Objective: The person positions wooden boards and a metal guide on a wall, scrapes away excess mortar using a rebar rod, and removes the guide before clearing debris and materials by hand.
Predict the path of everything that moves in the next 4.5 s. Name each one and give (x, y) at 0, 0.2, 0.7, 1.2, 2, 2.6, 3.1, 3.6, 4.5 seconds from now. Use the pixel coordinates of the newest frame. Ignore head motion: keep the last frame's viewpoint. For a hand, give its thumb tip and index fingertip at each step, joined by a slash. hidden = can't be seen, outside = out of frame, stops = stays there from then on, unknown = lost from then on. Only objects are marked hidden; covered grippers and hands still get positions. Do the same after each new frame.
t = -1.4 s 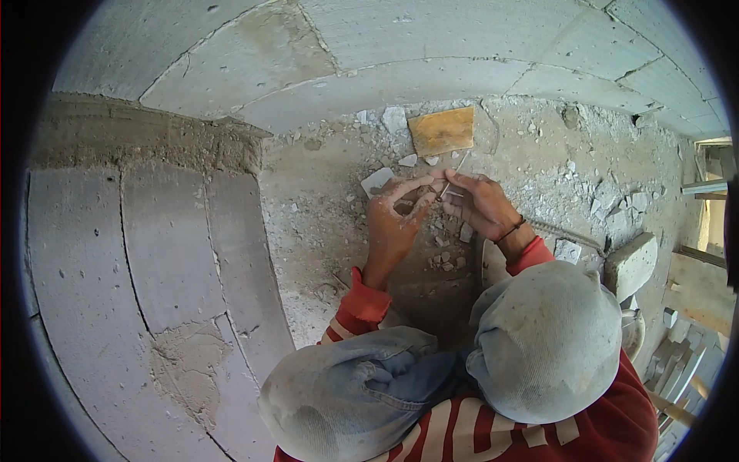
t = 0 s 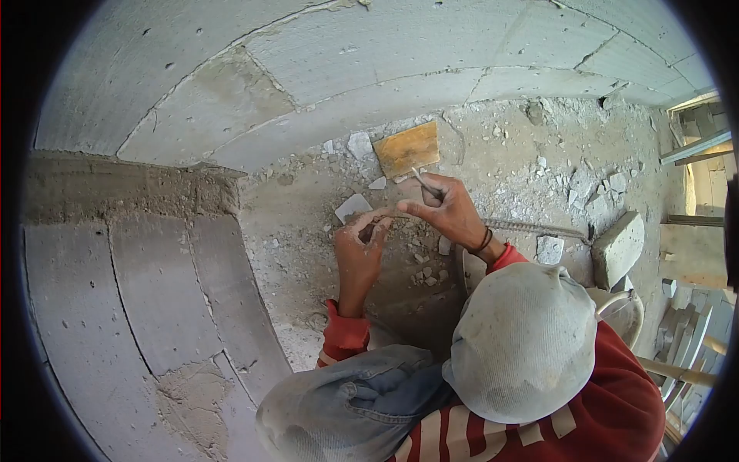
bunch of metal nails: (425, 185) (394, 213) (369, 242) (373, 244) (656, 275) (615, 339) (616, 333) (640, 316) (678, 317)
white plastic bucket: (615, 319) (615, 319) (615, 319) (615, 319) (615, 319) (615, 319) (610, 332) (633, 323) (681, 291)
left hand: (387, 222)/(386, 213) (399, 228)/(393, 216) (403, 253)/(402, 239) (414, 263)/(416, 250) (495, 217)/(500, 201) (602, 277)/(604, 250) (609, 318)/(614, 288) (640, 299)/(644, 272) (679, 266)/(682, 242)
right hand: (402, 204)/(405, 195) (395, 230)/(397, 212) (401, 252)/(392, 235) (407, 260)/(406, 241) (659, 292)/(655, 287) (650, 346)/(650, 343) (646, 318)/(649, 315) (643, 312)/(644, 308) (673, 326)/(667, 319)

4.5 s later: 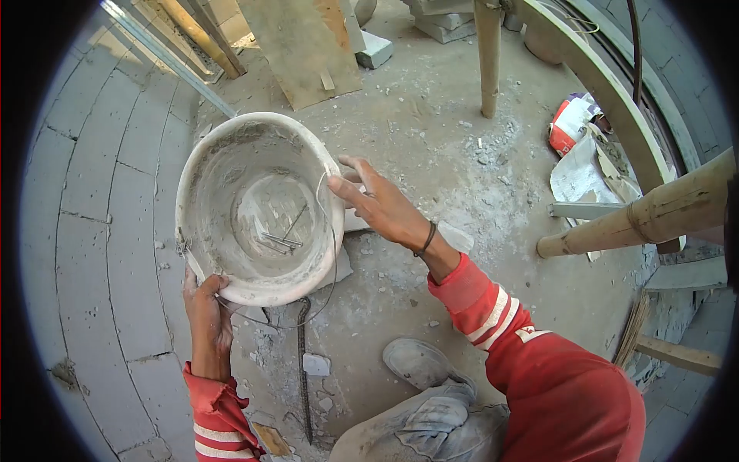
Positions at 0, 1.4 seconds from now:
bunch of metal nails: (283, 238) (196, 289)
white plastic bucket: (262, 209) (170, 259)
left hand: (220, 280)/(206, 250) (165, 306)/(166, 305)
right hand: (332, 184)/(353, 154) (312, 221)/(339, 201)

